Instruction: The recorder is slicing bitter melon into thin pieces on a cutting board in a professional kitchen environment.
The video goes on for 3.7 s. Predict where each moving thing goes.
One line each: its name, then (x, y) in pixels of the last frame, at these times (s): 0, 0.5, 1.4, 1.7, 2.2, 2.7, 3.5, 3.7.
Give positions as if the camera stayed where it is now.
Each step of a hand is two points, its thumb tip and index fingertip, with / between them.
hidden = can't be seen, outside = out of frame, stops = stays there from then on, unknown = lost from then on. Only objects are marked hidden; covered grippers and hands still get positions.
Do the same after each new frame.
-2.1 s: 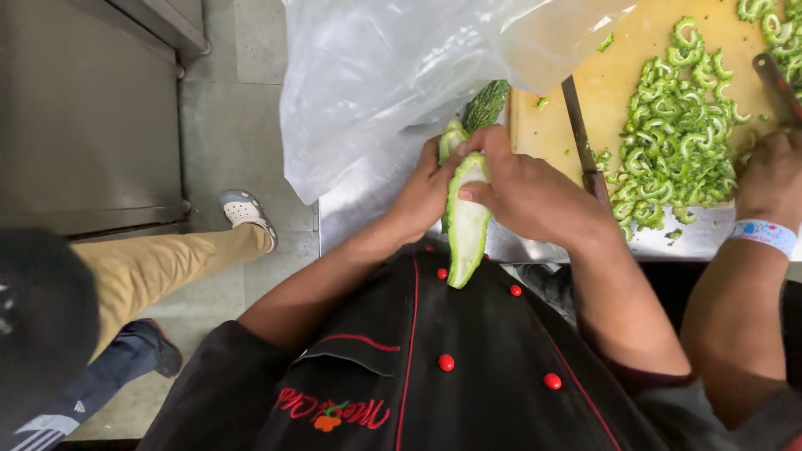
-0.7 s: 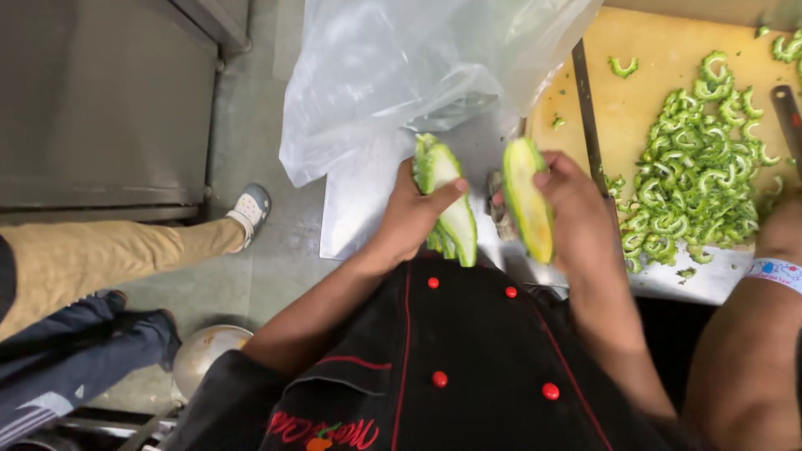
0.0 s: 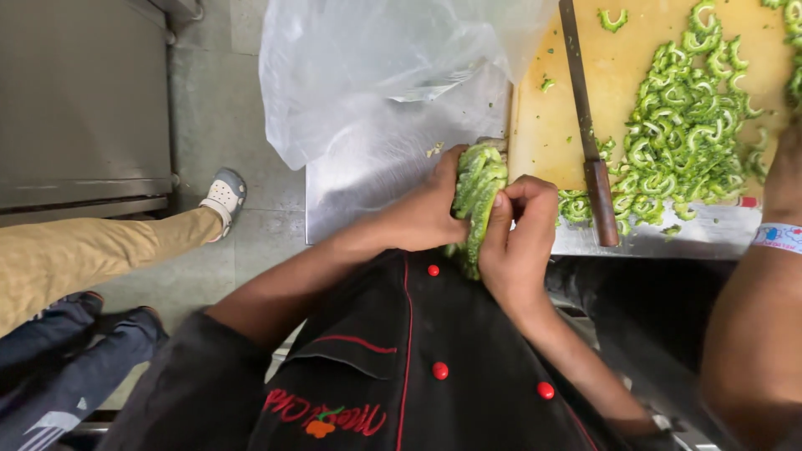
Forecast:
long knife with dark wooden handle: (586, 128) (586, 128) (586, 128) (568, 134) (612, 163) (584, 97) (569, 92) (570, 95)
stack of bitter melon halves: (477, 203) (497, 197) (514, 209) (451, 182) (481, 153) (471, 87) (511, 111) (521, 113)
bitter melon half with yellowish inside: (490, 207) (494, 234) (511, 246) (461, 201) hidden hidden hidden hidden
left hand: (472, 220)/(465, 142) (511, 231)/(490, 144) (528, 230)/(522, 149) (473, 192)/(446, 106) (470, 176)/(475, 94) (520, 102)/(546, 59) (490, 143)/(525, 81) (500, 143)/(536, 77)
right hand: (499, 196)/(509, 193) (549, 216)/(544, 200) (563, 199)/(548, 165) (565, 202)/(597, 177) (597, 233)/(617, 218) (546, 110)/(576, 99) (531, 105)/(554, 92) (532, 107)/(557, 95)

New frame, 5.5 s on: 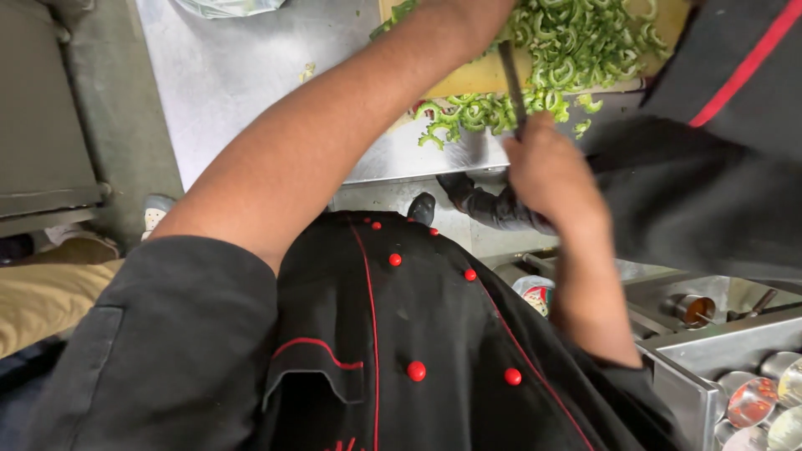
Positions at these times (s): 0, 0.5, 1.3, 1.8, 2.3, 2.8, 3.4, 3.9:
long knife with dark wooden handle: (518, 100) (540, 117) (510, 80) (536, 97) (509, 83) (558, 113) (524, 96) (505, 90)
stack of bitter melon halves: hidden hidden (420, 34) (423, 39) (429, 36) (512, 60) (508, 60) (501, 67)
right hand: (503, 139)/(528, 132) (527, 159)/(555, 151) (505, 144)/(529, 136) (527, 158)/(549, 151) (495, 141)/(518, 133) (550, 167)/(576, 156) (519, 157)/(537, 149) (505, 148)/(522, 138)

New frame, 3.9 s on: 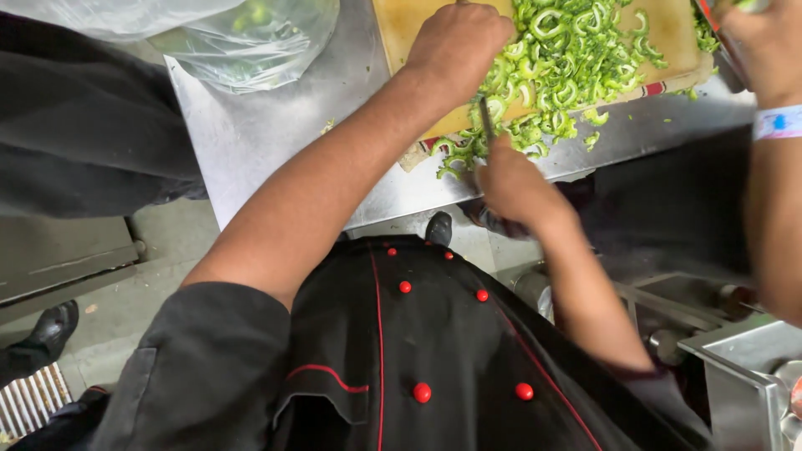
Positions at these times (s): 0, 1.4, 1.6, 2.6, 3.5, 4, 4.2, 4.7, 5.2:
long knife with dark wooden handle: (485, 115) (479, 116) (478, 108) (476, 108) (475, 116) (485, 113) (515, 121) (502, 118) (506, 126)
stack of bitter melon halves: (477, 95) hidden (400, 80) (475, 78) (482, 83) (480, 82) (479, 87) (480, 85) (483, 79)
left hand: (481, 48)/(493, 47) (482, 75)/(498, 46) (484, 51)/(495, 42) (480, 43)/(484, 41) (474, 54)/(484, 44) (472, 67)/(481, 50) (471, 70)/(481, 50) (475, 77)/(483, 52) (474, 77)/(485, 48)
right hand: (491, 170)/(508, 158) (474, 167)/(493, 158) (471, 160)/(492, 148) (479, 160)/(497, 150) (472, 156)/(489, 148) (483, 162)/(501, 154) (504, 174)/(523, 172) (496, 172)/(514, 169) (496, 172)/(517, 168)

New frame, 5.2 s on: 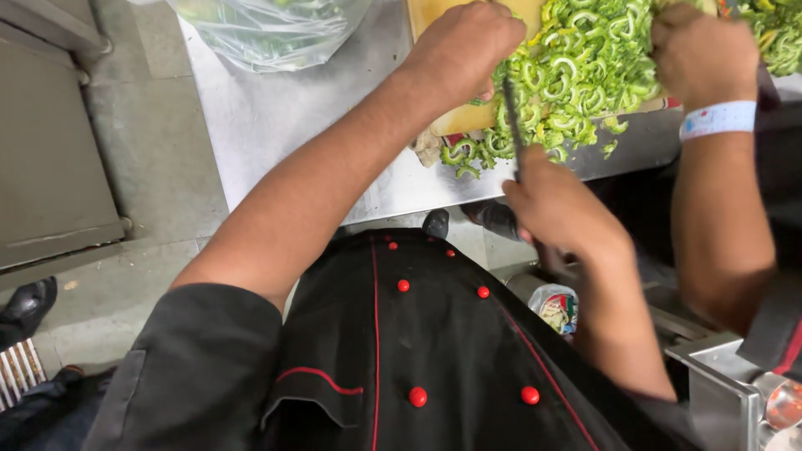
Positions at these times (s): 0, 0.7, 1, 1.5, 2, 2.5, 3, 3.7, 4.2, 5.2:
long knife with dark wooden handle: (515, 132) (531, 131) (497, 115) (510, 118) (523, 123) (492, 106) (644, 23) (501, 126) (514, 128) (479, 112)
stack of bitter melon halves: (494, 83) (488, 88) (488, 87) (489, 81) (489, 80) (483, 75) (467, 71) (471, 78) (478, 71) (476, 72)
left hand: (484, 79)/(498, 51) (487, 57)/(493, 50) (497, 52)/(490, 53) (493, 61)/(491, 54) (486, 79)/(487, 53) (479, 76)/(484, 49) (452, 67)/(466, 51) (465, 55)/(473, 46) (471, 56)/(480, 39) (470, 76)/(472, 52)
right hand: (504, 178)/(524, 174) (521, 185)/(546, 187) (491, 164)/(509, 161) (499, 172)/(517, 168) (510, 173)/(531, 169) (489, 147)/(505, 142) (620, 70)/(650, 62) (492, 178)/(518, 172) (501, 171)/(530, 161) (477, 155)/(496, 145)

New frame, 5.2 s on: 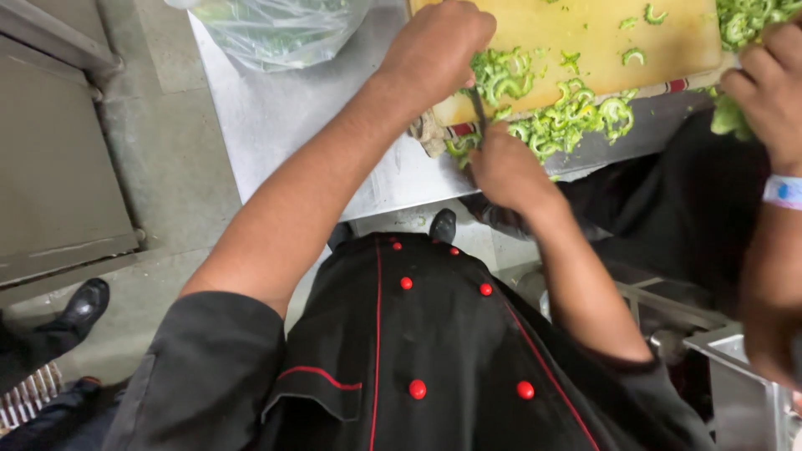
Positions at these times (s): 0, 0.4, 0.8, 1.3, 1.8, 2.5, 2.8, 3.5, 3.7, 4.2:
long knife with dark wooden handle: (479, 108) (471, 105) (512, 120) (488, 93) (502, 93) (489, 99) (542, 95) (486, 95) (507, 118) (513, 123)
stack of bitter melon halves: (474, 68) (478, 70) (476, 75) (457, 62) (470, 54) (470, 68) (472, 69) (476, 65) (474, 69) (472, 71)
left hand: (468, 72)/(470, 48) (472, 75)/(473, 49) (474, 84)/(474, 51) (468, 81)/(459, 43) (479, 75)/(475, 39) (469, 82)/(470, 51) (471, 86)/(469, 53) stops
right hand: (478, 152)/(497, 140) (468, 151)/(488, 137) (499, 167)/(525, 161) (491, 144)/(514, 134) (503, 150)/(527, 139) (497, 163)/(521, 153) (527, 147)/(554, 145) (488, 153)/(508, 145) (504, 172)/(528, 164) (511, 177)/(539, 170)

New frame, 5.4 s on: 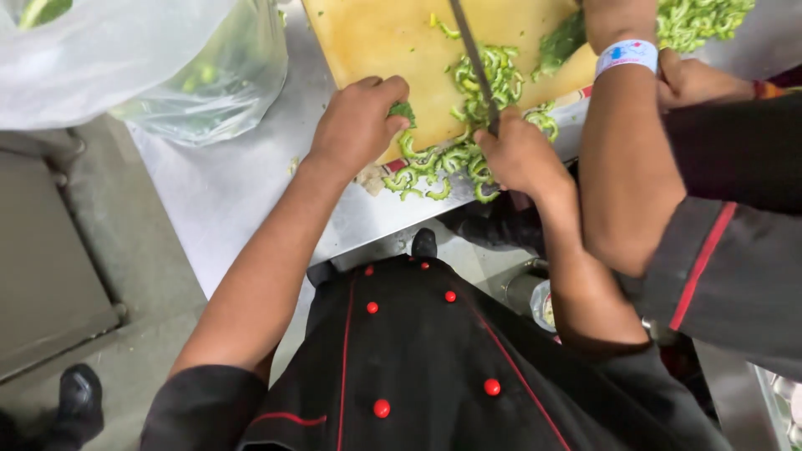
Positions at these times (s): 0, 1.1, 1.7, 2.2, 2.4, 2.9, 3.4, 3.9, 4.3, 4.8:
long knife with dark wooden handle: (485, 88) (405, 110) (417, 122) (425, 139) (447, 147) (451, 153) (439, 147) (478, 103) (484, 69) (439, 54)
right hand: (472, 137)/(496, 131) (428, 181)/(447, 177) (439, 188)/(460, 185) (434, 183)/(449, 178) (453, 200)/(475, 192) (455, 201)/(477, 191) (450, 199)/(467, 188) (465, 163)/(481, 165) (445, 111)/(456, 110) (408, 110)/(414, 95)

